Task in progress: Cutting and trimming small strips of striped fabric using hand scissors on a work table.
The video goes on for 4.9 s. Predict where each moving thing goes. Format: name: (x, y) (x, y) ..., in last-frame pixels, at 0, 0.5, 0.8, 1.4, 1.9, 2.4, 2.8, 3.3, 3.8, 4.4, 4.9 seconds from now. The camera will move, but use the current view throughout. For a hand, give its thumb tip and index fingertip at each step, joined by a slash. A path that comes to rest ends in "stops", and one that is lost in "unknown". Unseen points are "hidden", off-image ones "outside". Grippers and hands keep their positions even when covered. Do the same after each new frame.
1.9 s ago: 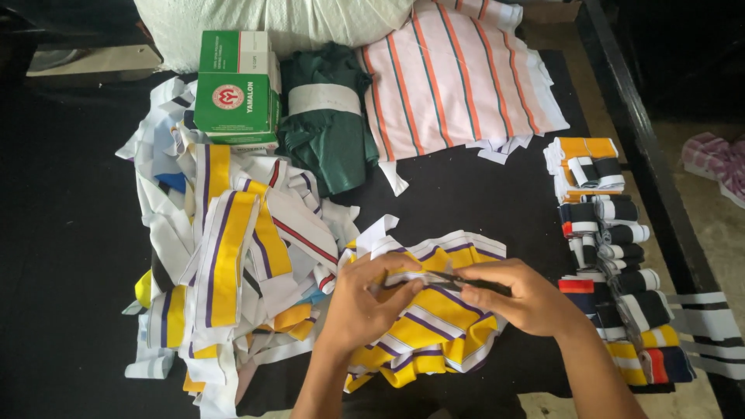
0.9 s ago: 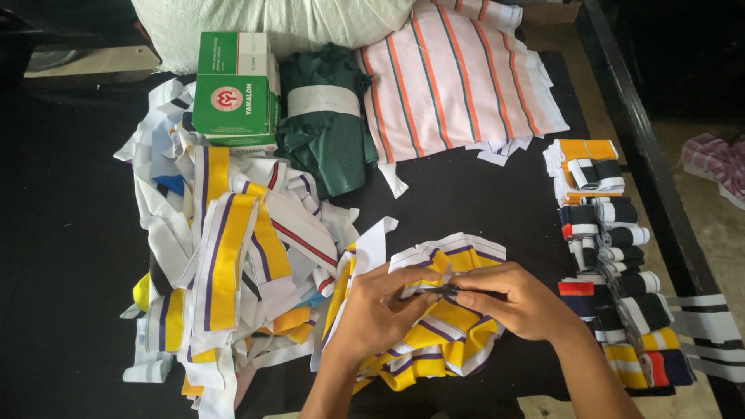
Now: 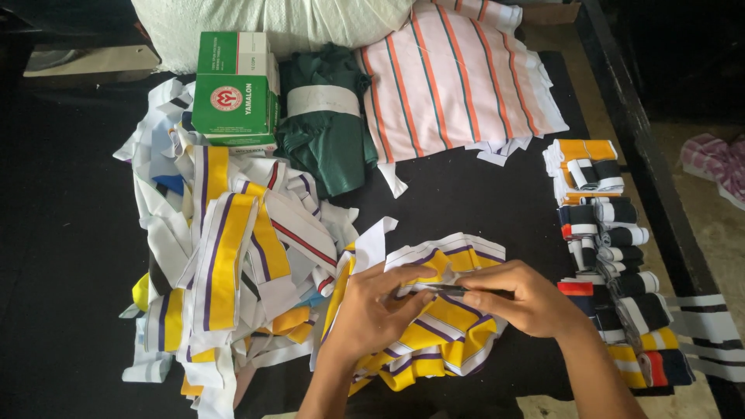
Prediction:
small black thread snips: (459, 290) (454, 291) (455, 293) (478, 279) (466, 280) (479, 280) (485, 261) (482, 259) (472, 262) (473, 254) (461, 288)
left hand: (432, 295)/(434, 271) (441, 301)/(447, 272) (442, 303)/(445, 273) (426, 297)/(442, 272) (410, 289)/(420, 266) (407, 286)/(411, 257) (399, 272)/(411, 252) (413, 295)/(437, 293) (432, 296)/(436, 289) (434, 298)/(442, 285) (425, 286)/(429, 265)
right hand: (468, 300)/(447, 287) (462, 301)/(443, 283) (463, 301)/(444, 284) (483, 294)/(463, 292) (470, 290)/(444, 273) (491, 285)/(468, 294) (499, 270)/(473, 275) (490, 272)/(473, 276) (475, 279)/(462, 265) (471, 267)/(457, 250) (463, 298)/(449, 289)

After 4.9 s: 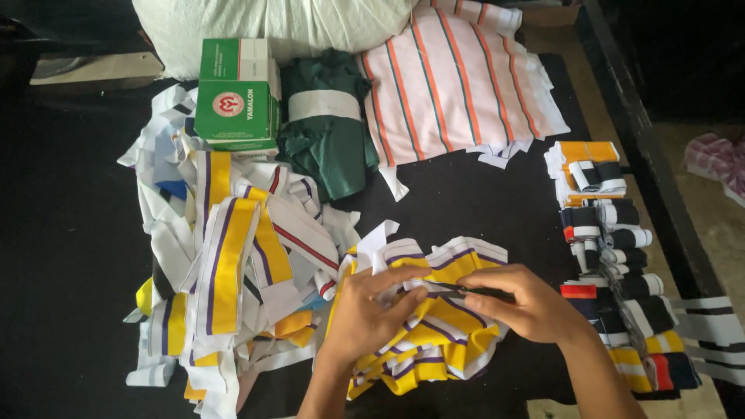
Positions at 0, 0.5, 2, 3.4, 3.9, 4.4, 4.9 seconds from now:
left hand: (427, 289)/(431, 268) (439, 298)/(445, 275) (446, 301)/(452, 277) (434, 309)/(436, 284) (436, 310)/(440, 282) (432, 306)/(439, 282) (416, 288)/(436, 280)

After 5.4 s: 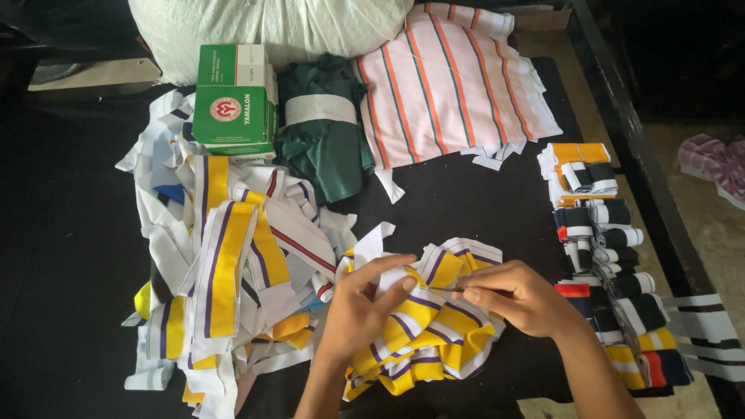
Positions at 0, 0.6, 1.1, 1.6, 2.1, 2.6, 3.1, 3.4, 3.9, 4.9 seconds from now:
left hand: (413, 282)/(417, 259) (372, 271)/(387, 237) (401, 274)/(398, 242) (409, 280)/(408, 261) (395, 275)/(395, 261) (384, 283)/(408, 267) (401, 287)/(401, 282) (400, 309)/(414, 298) (405, 293)/(409, 283) (421, 287)/(421, 253)

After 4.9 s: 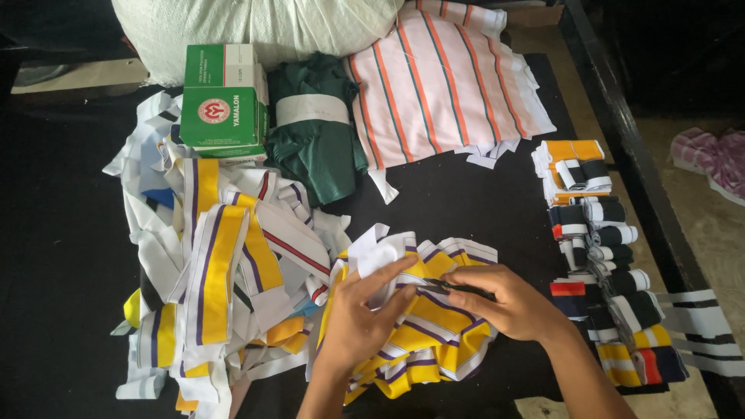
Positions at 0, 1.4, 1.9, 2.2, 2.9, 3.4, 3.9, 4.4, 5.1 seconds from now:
left hand: (416, 290)/(415, 256) (412, 290)/(420, 258) (419, 289)/(419, 259) (426, 294)/(428, 263) (423, 294)/(426, 263) (423, 294)/(422, 261) (408, 291)/(413, 271) (412, 294)/(414, 270) (426, 310)/(430, 276)

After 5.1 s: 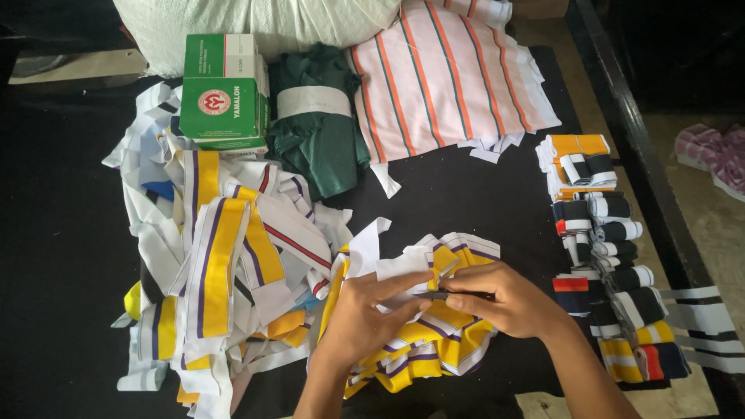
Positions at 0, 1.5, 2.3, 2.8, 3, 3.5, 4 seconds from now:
left hand: (427, 305)/(431, 271) (425, 303)/(430, 263) (424, 310)/(437, 265) (424, 309)/(437, 265) (421, 307)/(432, 257) (427, 311)/(441, 261) (430, 313)/(446, 266)
right hand: (451, 302)/(436, 285) (461, 300)/(444, 281) (452, 304)/(439, 297) (447, 306)/(445, 311) (452, 300)/(436, 288) (450, 307)/(441, 306) (444, 308)/(447, 318)

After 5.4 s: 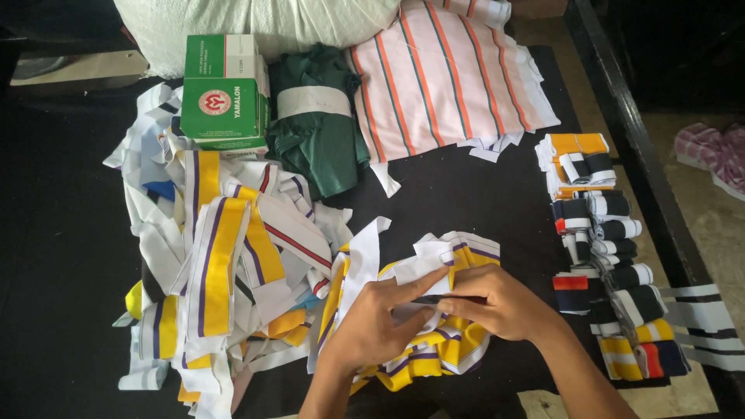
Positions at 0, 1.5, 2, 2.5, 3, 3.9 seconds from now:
right hand: (441, 307)/(455, 321) (440, 311)/(454, 322) (444, 310)/(457, 320) (438, 311)/(444, 320) (445, 311)/(431, 305) (440, 309)/(445, 320)

